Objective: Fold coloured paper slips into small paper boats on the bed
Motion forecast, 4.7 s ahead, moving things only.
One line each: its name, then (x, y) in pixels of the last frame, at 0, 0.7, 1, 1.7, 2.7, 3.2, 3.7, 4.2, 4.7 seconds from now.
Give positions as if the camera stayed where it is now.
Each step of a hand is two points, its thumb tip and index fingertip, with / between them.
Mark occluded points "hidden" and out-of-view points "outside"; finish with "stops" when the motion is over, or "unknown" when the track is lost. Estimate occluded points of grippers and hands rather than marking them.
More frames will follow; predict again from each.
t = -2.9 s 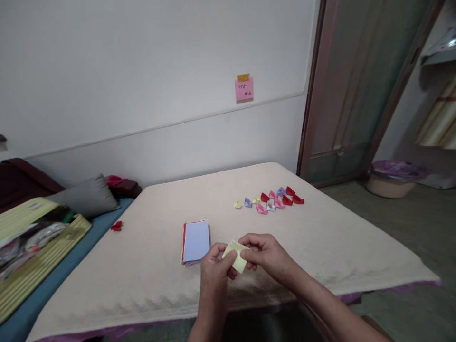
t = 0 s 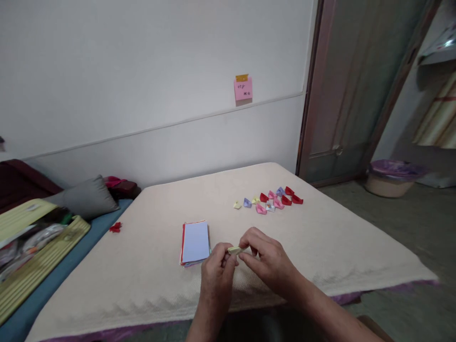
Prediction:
left hand: (235, 254)/(238, 254) (235, 252)/(237, 249) (232, 253)/(230, 255) (229, 248)/(229, 258) (242, 257)/(232, 240) (236, 251)/(235, 248) (233, 249)/(235, 250) (234, 250)/(234, 248) (234, 252)/(239, 253)
right hand: (245, 252)/(244, 254) (241, 255)/(244, 259) (242, 253)/(242, 257) (238, 255)/(242, 260) (239, 249)/(242, 244) (241, 247)/(243, 242) (239, 246)/(242, 243) (242, 254)/(235, 242) (247, 251)/(238, 253)

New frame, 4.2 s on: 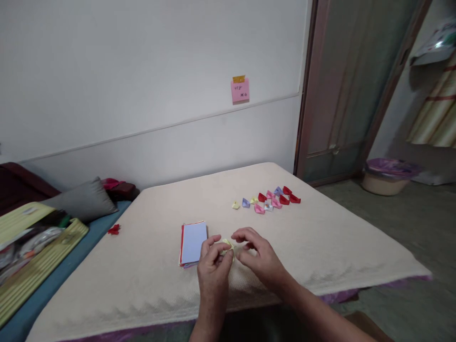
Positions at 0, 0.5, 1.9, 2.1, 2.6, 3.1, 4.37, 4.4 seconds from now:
left hand: (232, 250)/(232, 249) (232, 253)/(237, 253) (229, 259)/(237, 258) (229, 258)/(235, 258) (229, 258)/(232, 246) (220, 252)/(227, 248) (226, 251)/(233, 252) (226, 251)/(233, 252)
right hand: (240, 254)/(233, 242) (245, 251)/(237, 254) (241, 253)/(241, 260) (239, 253)/(240, 261) (240, 252)/(242, 259) (241, 252)/(239, 255) (241, 249)/(236, 252) (242, 249)/(236, 253)

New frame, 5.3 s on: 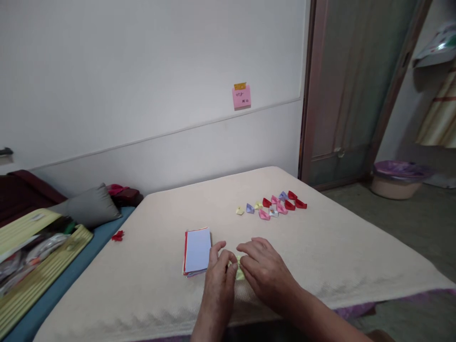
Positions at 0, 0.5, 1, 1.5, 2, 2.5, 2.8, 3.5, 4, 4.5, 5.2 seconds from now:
yellow folded paper boat: (239, 267) (237, 262) (235, 266) (236, 271) (237, 263) (236, 261) (233, 259) (243, 271) stops
left hand: (231, 262)/(238, 266) (228, 260)/(229, 249) (230, 262)/(230, 253) (235, 261)/(227, 249) (235, 263)/(234, 252) (231, 264)/(237, 256) (229, 260)/(233, 258) (233, 260)/(235, 257) (232, 261)/(239, 260) (232, 260)/(239, 259) (231, 264)/(235, 277)
right hand: (244, 262)/(241, 267) (246, 263)/(242, 271) (244, 267)/(242, 276) (244, 263)/(242, 271) (244, 259)/(239, 264) (244, 262)/(235, 262) (241, 266)/(235, 267) (244, 255)/(243, 263) (244, 254)/(241, 261) (243, 255)/(240, 262) (246, 252)/(238, 252)

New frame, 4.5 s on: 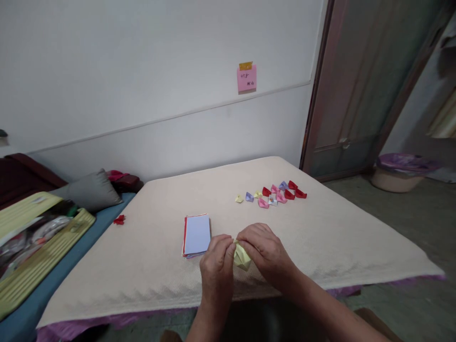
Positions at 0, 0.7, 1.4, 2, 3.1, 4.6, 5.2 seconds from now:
left hand: (231, 244)/(237, 243) (230, 248)/(233, 259) (226, 245)/(231, 256) (228, 246)/(233, 258) (233, 247)/(238, 253) (237, 249)/(232, 239) (238, 251)/(236, 242)
right hand: (242, 239)/(239, 246) (245, 237)/(237, 237) (243, 244)/(241, 247) (242, 245)/(243, 253) (245, 247)/(240, 247) (245, 244)/(243, 235) (245, 250)/(239, 237)

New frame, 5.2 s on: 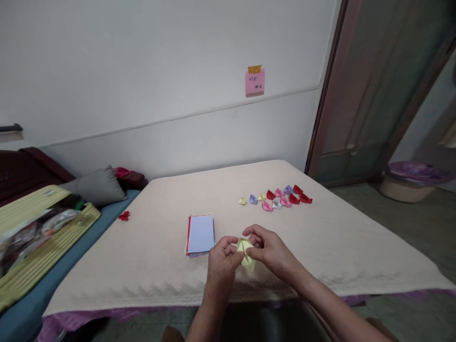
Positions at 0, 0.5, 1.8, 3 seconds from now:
yellow folded paper boat: (246, 254) (246, 255) (247, 242) (259, 206)
left hand: (244, 252)/(241, 243) (246, 254)/(243, 244) (244, 246)/(234, 233) (233, 239)/(232, 234)
right hand: (250, 251)/(245, 238) (251, 253)/(244, 240) (255, 242)/(256, 250) (261, 205)/(264, 204)

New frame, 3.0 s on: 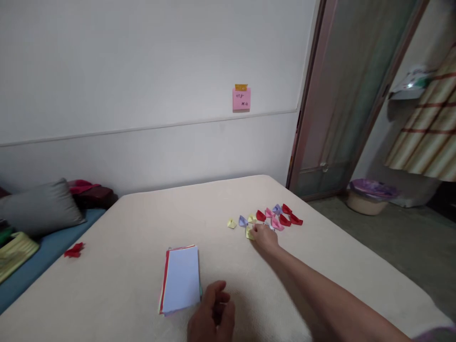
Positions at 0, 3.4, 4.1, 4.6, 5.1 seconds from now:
yellow folded paper boat: (250, 232) (255, 242) stops
light blue paper sheet: (182, 278) (183, 266) (233, 293) (228, 305) (227, 296)
left hand: (228, 299)/(224, 286) (176, 282)/(181, 281) (190, 316)/(191, 295) (204, 308)/(204, 320) (209, 307)/(210, 322)
right hand: (253, 231)/(256, 229) (278, 322)/(259, 292) (247, 285)/(238, 282) (253, 292)/(244, 294) (245, 282)/(255, 301)

